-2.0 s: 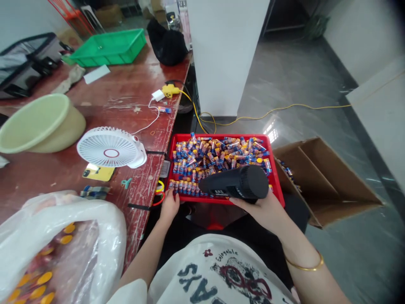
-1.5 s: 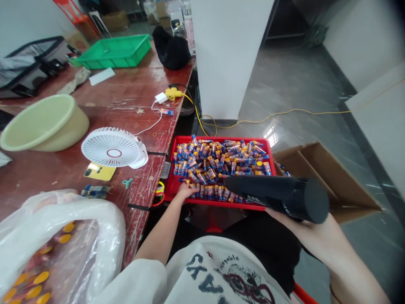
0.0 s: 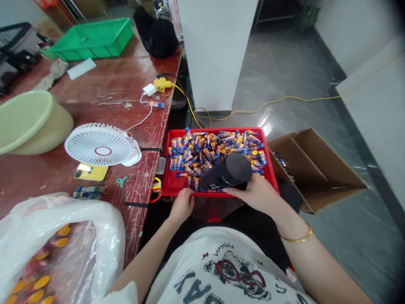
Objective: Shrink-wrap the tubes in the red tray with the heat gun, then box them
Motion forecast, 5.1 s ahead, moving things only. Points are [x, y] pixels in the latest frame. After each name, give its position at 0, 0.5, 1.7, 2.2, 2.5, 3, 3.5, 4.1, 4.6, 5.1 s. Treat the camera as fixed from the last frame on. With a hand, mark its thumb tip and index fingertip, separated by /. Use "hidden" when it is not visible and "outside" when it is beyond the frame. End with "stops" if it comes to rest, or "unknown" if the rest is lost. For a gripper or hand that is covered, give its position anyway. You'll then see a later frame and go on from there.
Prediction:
black heat gun: [227, 172] [260, 176] [226, 176] [212, 196] [275, 185] [295, 188] [298, 187] [300, 185] [311, 183] [247, 169]
left hand: [194, 196]/[197, 193] [189, 197]/[190, 190] [177, 213]/[176, 214] [179, 216]/[178, 222] [205, 199]/[207, 199] [202, 185]/[201, 188] [192, 188]/[186, 185] [197, 186]/[194, 187] [232, 183]/[230, 185] [186, 188]/[186, 188]
right hand: [224, 188]/[228, 179] [253, 191]/[255, 177] [220, 191]/[222, 182] [213, 210]/[216, 202] [263, 201]/[268, 188] [279, 202]/[286, 187] unknown

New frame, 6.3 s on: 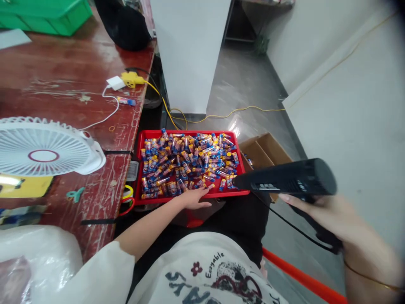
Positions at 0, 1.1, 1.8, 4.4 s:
black heat gun: [291, 180] [322, 190] [294, 185] [228, 157]
left hand: [210, 206]/[211, 190] [219, 194]/[221, 191] [187, 200]/[190, 197] [148, 229]/[152, 225]
right hand: [282, 195]/[283, 188] [307, 203]/[310, 195] [288, 201]/[288, 189] [217, 180]/[218, 173]

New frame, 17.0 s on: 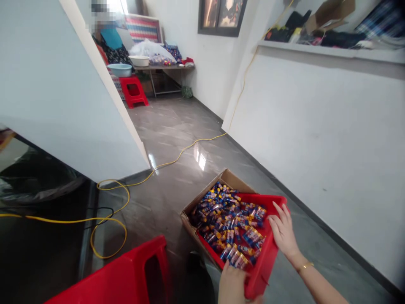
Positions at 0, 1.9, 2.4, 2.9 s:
red plastic tray: [240, 236] [237, 211] outside outside
left hand: [262, 299]/[254, 280] [168, 264]/[176, 255] unknown
right hand: [272, 221]/[268, 219] [265, 106]/[255, 121] unknown

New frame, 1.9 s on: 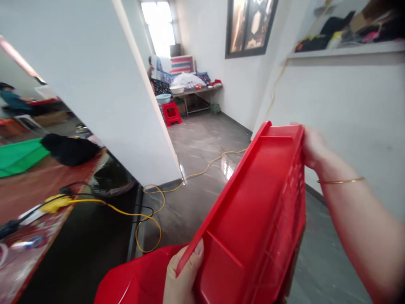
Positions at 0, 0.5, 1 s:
red plastic tray: [259, 215] outside outside

